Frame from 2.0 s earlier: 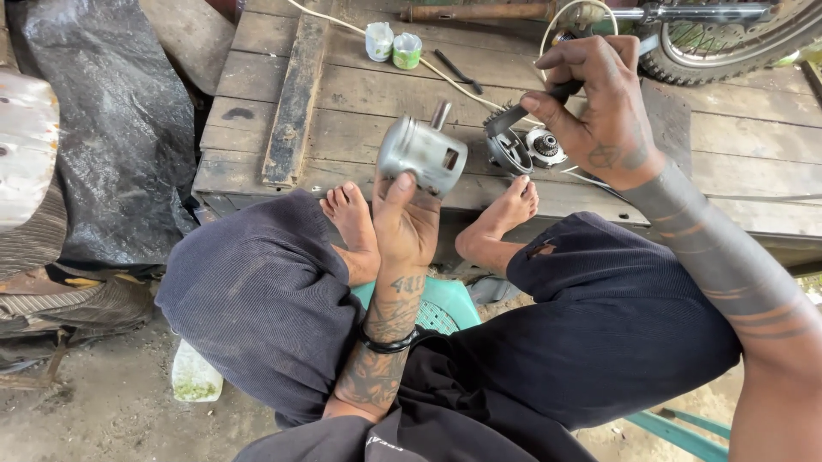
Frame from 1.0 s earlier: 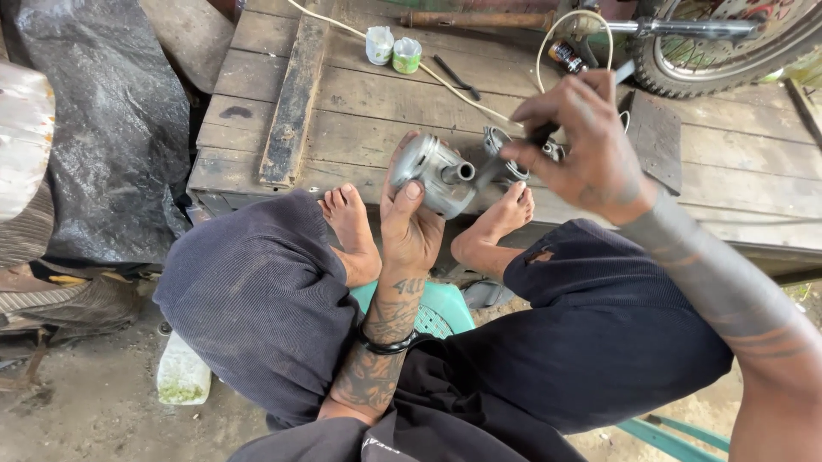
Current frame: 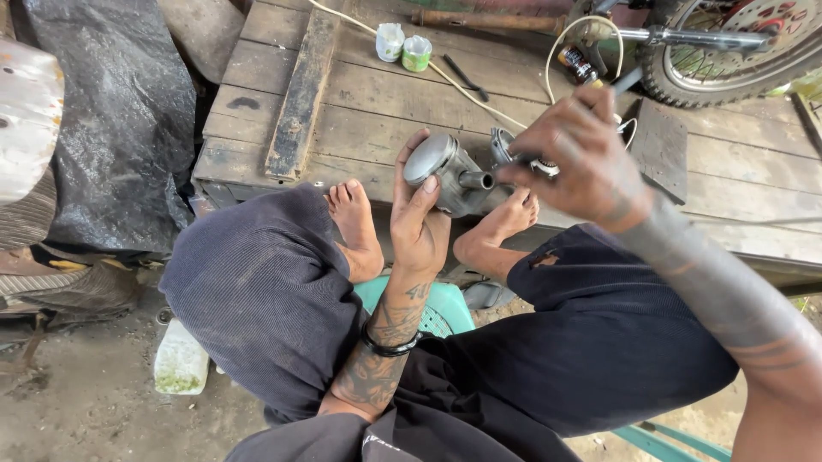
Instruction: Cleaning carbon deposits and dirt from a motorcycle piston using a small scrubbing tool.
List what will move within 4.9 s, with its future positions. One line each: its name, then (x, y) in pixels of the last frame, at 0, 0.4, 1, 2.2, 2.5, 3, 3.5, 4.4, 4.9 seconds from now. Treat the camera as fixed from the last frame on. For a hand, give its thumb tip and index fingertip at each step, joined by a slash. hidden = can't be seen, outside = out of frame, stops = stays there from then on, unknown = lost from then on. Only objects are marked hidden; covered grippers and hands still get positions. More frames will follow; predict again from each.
silver motorcycle piston with wrist pin: (446, 175) (445, 176) (422, 165) (423, 165) (425, 165) (423, 164) (425, 165) (421, 165) (412, 168)
black scrubbing brush: (552, 144) (542, 148) (527, 164) (519, 187) (513, 185) (514, 182) (515, 179) (523, 187) (505, 205)
left hand: (435, 182)/(426, 132) (431, 180)/(426, 134) (412, 199)/(384, 143) (431, 202)/(391, 151) (435, 201)/(393, 151) (431, 201)/(391, 151) (434, 202)/(394, 149) (428, 201)/(391, 145) (412, 200)/(373, 144)
right hand: (495, 174)/(517, 151) (488, 183)/(510, 159) (504, 177)/(511, 150) (505, 204)/(490, 181) (509, 199)/(501, 183) (507, 196)/(498, 178) (505, 194)/(496, 171) (520, 202)/(504, 175) (500, 210)/(480, 192)

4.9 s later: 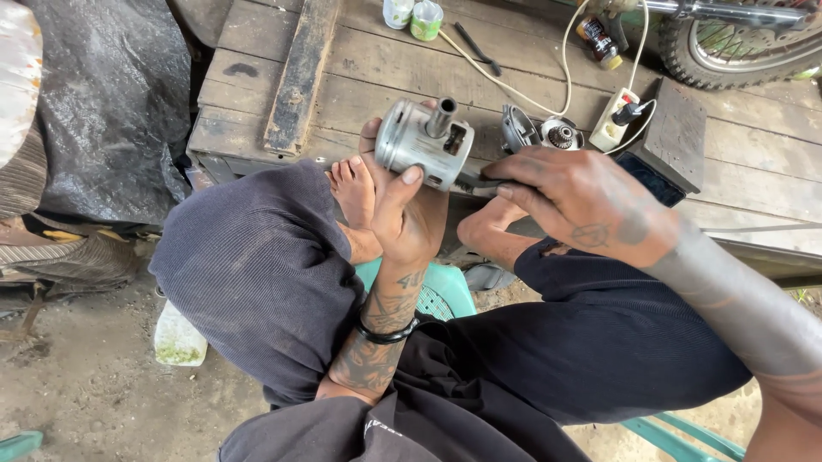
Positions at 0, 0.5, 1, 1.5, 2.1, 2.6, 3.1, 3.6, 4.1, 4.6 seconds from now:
black scrubbing brush: (520, 189) (524, 160) (520, 193) (527, 157) (535, 147) (535, 149) (538, 151) (538, 176) (534, 170) (534, 164)
left hand: (422, 179)/(383, 117) (427, 178)/(386, 115) (422, 178)/(384, 116) (423, 175)/(384, 114) (442, 165)/(392, 117) (451, 164)/(405, 101) (448, 164)/(408, 109) (438, 158)/(408, 117) (434, 156)/(406, 117) (431, 161)/(399, 113)
right hand: (515, 194)/(494, 173) (519, 169)/(505, 148) (508, 197)/(494, 181) (519, 166)/(506, 151) (533, 152)/(521, 135) (538, 149)/(521, 127) (531, 149)/(519, 135) (521, 186)/(504, 161) (526, 173)/(511, 161) (524, 170)/(513, 150)

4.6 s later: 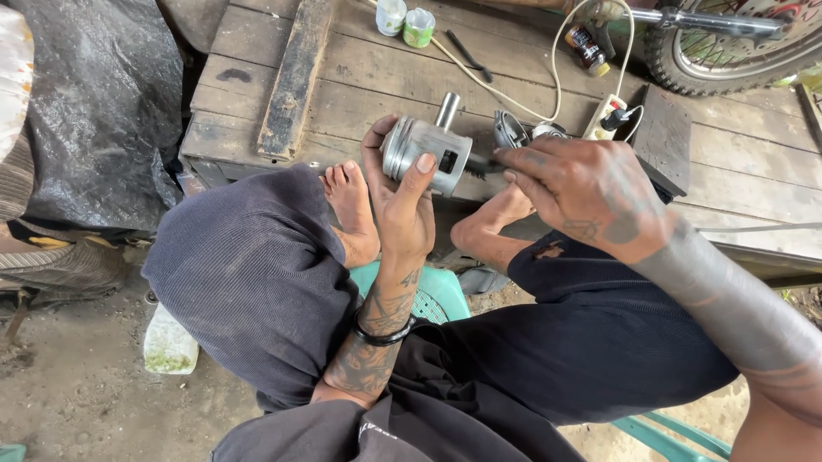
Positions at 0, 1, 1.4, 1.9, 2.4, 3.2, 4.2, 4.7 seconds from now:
silver motorcycle piston with wrist pin: (426, 155) (425, 155) (428, 152) (425, 153) (442, 160) (449, 160) stops
black scrubbing brush: (527, 168) (525, 192) (543, 143) (537, 162) (539, 171) (580, 131) (554, 179) (540, 192)
left hand: (425, 165)/(393, 118) (421, 167)/(392, 121) (425, 160)/(394, 112) (423, 153)/(402, 114) (441, 157)/(423, 122) (440, 155)/(435, 132) (449, 161)/(437, 136) (449, 166)/(428, 121)
right hand: (517, 174)/(506, 154) (510, 194)/(492, 174) (527, 147)/(507, 127) (518, 162)/(506, 149) (518, 184)/(506, 162) (543, 118)/(542, 124) (532, 179)/(536, 159) (528, 190)/(529, 184)

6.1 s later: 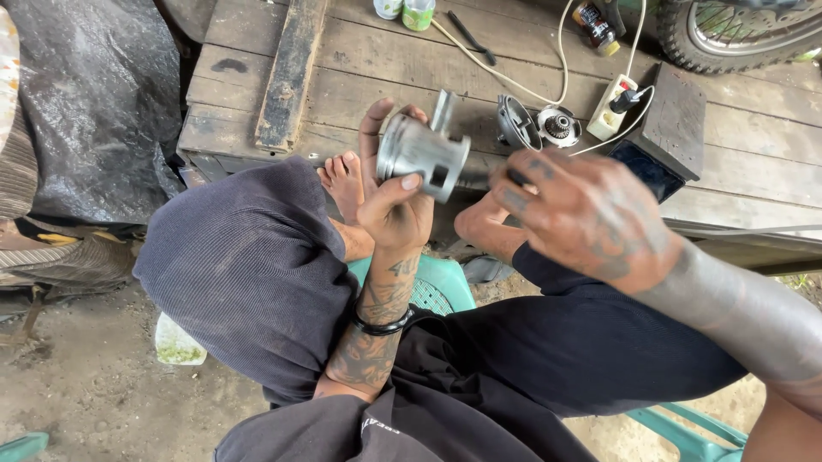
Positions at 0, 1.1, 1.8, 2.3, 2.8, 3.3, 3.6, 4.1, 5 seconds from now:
silver motorcycle piston with wrist pin: (423, 157) (426, 161) (414, 155) (418, 165) (403, 154) stops
black scrubbing brush: (527, 184) (543, 161) (530, 200) (535, 180) (565, 164) (558, 151) (556, 155) (637, 67) (547, 170)
left hand: (412, 185)/(390, 102) (419, 192)/(381, 109) (406, 184)/(364, 102) (417, 194)/(377, 113) (393, 184)/(360, 107) (392, 182)/(362, 106) (393, 187)/(363, 104) (384, 194)/(362, 101) (395, 193)/(363, 103)
right hand: (526, 178)/(510, 179) (531, 159)/(518, 140) (519, 204)/(491, 186) (525, 191)/(493, 165) (570, 170)/(544, 154) (567, 160)/(560, 143) (585, 164)/(560, 144) (656, 80)/(659, 36) (562, 176)/(538, 155)

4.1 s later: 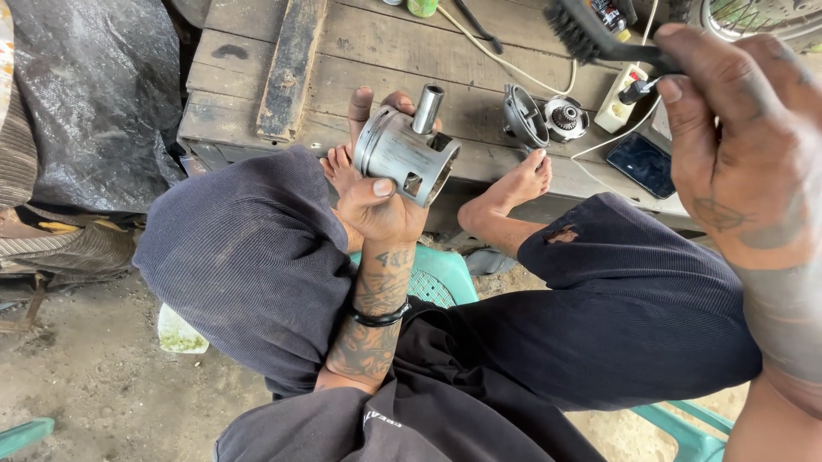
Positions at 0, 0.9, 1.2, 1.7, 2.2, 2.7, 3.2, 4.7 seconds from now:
silver motorcycle piston with wrist pin: (406, 154) (410, 150) (410, 149) (401, 145) (405, 132) stops
black scrubbing brush: (652, 55) (556, 162) (544, 160) (536, 176) (527, 172) (540, 164) (540, 160) (542, 153)
left hand: (388, 185)/(367, 89) (399, 184)/(367, 91) (402, 184)/(365, 93) (391, 173)/(360, 92) (396, 145)/(366, 87) (408, 142)/(374, 90) (406, 141)/(375, 89) (399, 145)/(369, 88)
right hand: (672, 68)/(677, 22) (571, 168)/(547, 147) (561, 177)/(529, 150) (544, 189)/(513, 166) (547, 177)/(517, 158) (550, 171)/(523, 156) (556, 169)/(537, 154) (559, 164)/(535, 145)

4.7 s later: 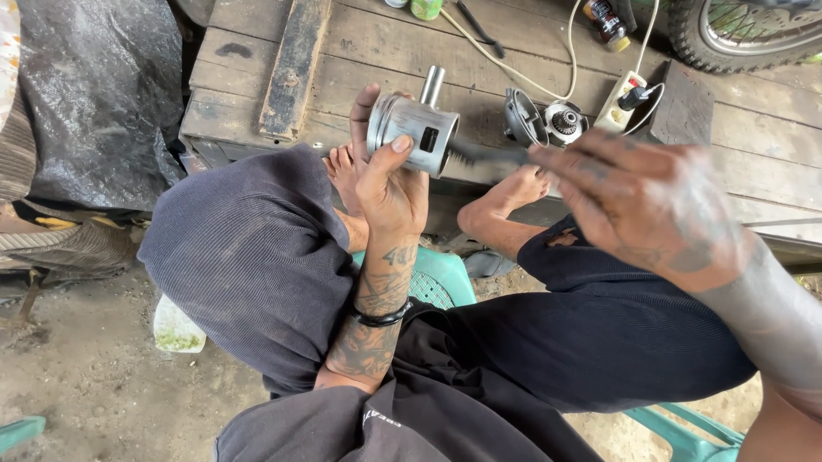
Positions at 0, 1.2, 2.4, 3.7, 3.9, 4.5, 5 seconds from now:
silver motorcycle piston with wrist pin: (412, 135) (407, 148) stops
black scrubbing brush: (546, 157) (547, 161) (557, 164) (551, 160) (545, 154) (538, 177) (541, 162)
left hand: (403, 147)/(374, 89) (396, 176)/(361, 97) (401, 182)/(361, 99) (394, 173)/(372, 97) stops
right hand: (562, 168)/(539, 149) (562, 175)/(538, 148) (553, 177)/(547, 159) (564, 170)/(548, 149) (559, 158)/(543, 138) (552, 180)/(530, 163) (554, 170)/(537, 151)

